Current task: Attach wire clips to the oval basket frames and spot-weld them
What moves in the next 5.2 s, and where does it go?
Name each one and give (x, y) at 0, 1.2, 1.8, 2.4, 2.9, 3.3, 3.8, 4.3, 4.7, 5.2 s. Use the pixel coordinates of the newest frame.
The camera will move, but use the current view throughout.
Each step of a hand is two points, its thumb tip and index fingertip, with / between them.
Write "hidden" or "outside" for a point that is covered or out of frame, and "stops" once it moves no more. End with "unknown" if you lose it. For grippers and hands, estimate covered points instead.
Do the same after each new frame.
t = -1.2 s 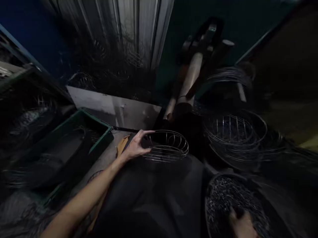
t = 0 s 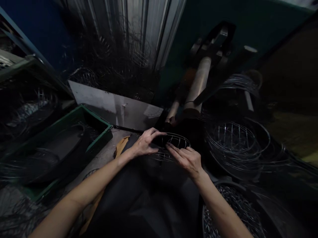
oval wire basket frame: (168, 146) (171, 137) (170, 133) (160, 128) (156, 143) (156, 154) (164, 159) (166, 152) (167, 142) (168, 136)
small wire clip: (166, 145) (168, 140) (168, 134) hidden hidden hidden hidden hidden hidden hidden
small wire clip: hidden hidden hidden hidden hidden hidden (161, 160) (164, 150) (163, 141) (164, 136)
left hand: (157, 148)/(165, 134) (158, 141)/(166, 132) (160, 137)/(167, 128) (145, 132)/(147, 119) (141, 144)/(142, 127) (142, 152)/(148, 140) (151, 157)/(157, 145) (158, 151)/(164, 138) (158, 143)/(163, 131) (157, 138)/(163, 127)
right hand: (173, 150)/(166, 146) (174, 146)/(166, 142) (173, 143)/(167, 138) (209, 190)/(208, 187) (200, 194)/(202, 196) unknown

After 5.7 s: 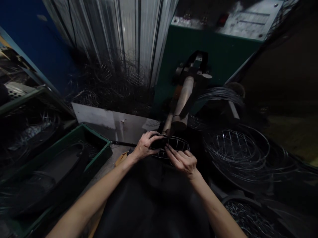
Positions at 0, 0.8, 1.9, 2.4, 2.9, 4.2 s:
oval wire basket frame: (169, 146) (161, 143) (158, 168) (163, 162) (166, 163) (168, 155)
small wire clip: hidden hidden hidden (191, 206) (166, 165) (163, 156)
left hand: (159, 149)/(163, 137) (151, 146)/(150, 130) (143, 167)/(151, 154) (149, 160)/(156, 147) (154, 164)/(164, 152) (153, 157)/(161, 145)
right hand: (171, 153)/(163, 148) (180, 165)/(177, 155) unknown

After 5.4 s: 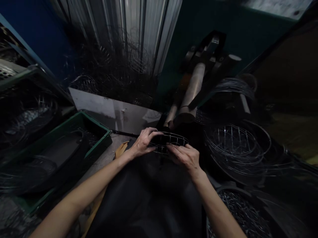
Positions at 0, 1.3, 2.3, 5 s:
oval wire basket frame: (167, 143) (168, 142) (172, 137) (159, 152)
small wire clip: (166, 145) (167, 144) (170, 138) hidden
left hand: (155, 146)/(162, 134) (157, 145)/(164, 133) (159, 140)/(166, 128) (145, 150)/(145, 135)
right hand: (169, 148)/(166, 146) (171, 146)/(168, 144) (173, 142)/(170, 140) (201, 201)/(199, 195)

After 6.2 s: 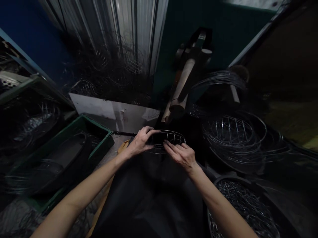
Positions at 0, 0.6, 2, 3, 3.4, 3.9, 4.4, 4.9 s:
oval wire basket frame: (165, 141) (165, 138) (152, 124) (164, 148) (165, 147) (168, 150) (168, 147) (169, 147)
small wire clip: hidden hidden hidden (195, 183) (200, 191) (166, 151) (165, 149) (164, 149)
right hand: (170, 147)/(163, 145) (169, 145)/(163, 141) (163, 143)/(160, 135) (210, 191)/(206, 186) (200, 190)/(198, 188) (169, 155)/(166, 149) (171, 154)/(164, 151) (171, 153)/(163, 150)

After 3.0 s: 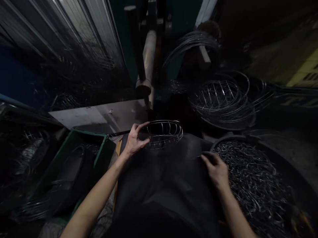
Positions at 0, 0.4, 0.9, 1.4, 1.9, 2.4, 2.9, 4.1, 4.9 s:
oval wire basket frame: (160, 134) (161, 133) (164, 135) (164, 132) (164, 132) (164, 130) (162, 129) (163, 123) (163, 119)
small wire clip: (200, 155) (206, 160) (163, 137) (161, 135) (160, 135) (161, 134) (161, 134) (161, 127) (162, 122)
left hand: (148, 138)/(148, 123) (150, 136)/(153, 122) (156, 140)/(159, 125) (154, 139)/(156, 126) (153, 139)/(156, 125) (154, 137)/(155, 125) (153, 137)/(155, 125) (154, 130)/(154, 118) (154, 126)/(154, 114)
right hand: (215, 157)/(211, 154) (205, 160)/(203, 158) (166, 140)/(162, 134) (168, 137)/(161, 137) (168, 136)/(160, 136) (167, 137)/(161, 135) (165, 136)/(161, 133) (165, 127)/(162, 126) (164, 122)/(162, 121)

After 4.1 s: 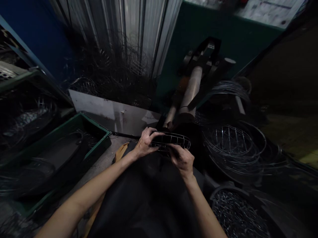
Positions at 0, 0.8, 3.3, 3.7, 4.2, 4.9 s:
oval wire basket frame: (169, 143) (171, 139) (166, 151) (167, 152) (167, 152) (166, 149)
small wire clip: hidden hidden hidden (200, 174) (166, 153) (166, 149)
left hand: (158, 146)/(163, 134) (159, 141)/(164, 130) (151, 148)/(149, 134) (156, 151)/(162, 139) (158, 154)/(163, 142) (155, 152)/(161, 140)
right hand: (170, 148)/(168, 145) (171, 143)/(169, 140) (224, 217)/(218, 218) (212, 187)/(207, 178) (168, 159)/(166, 152) (170, 155)/(166, 150)

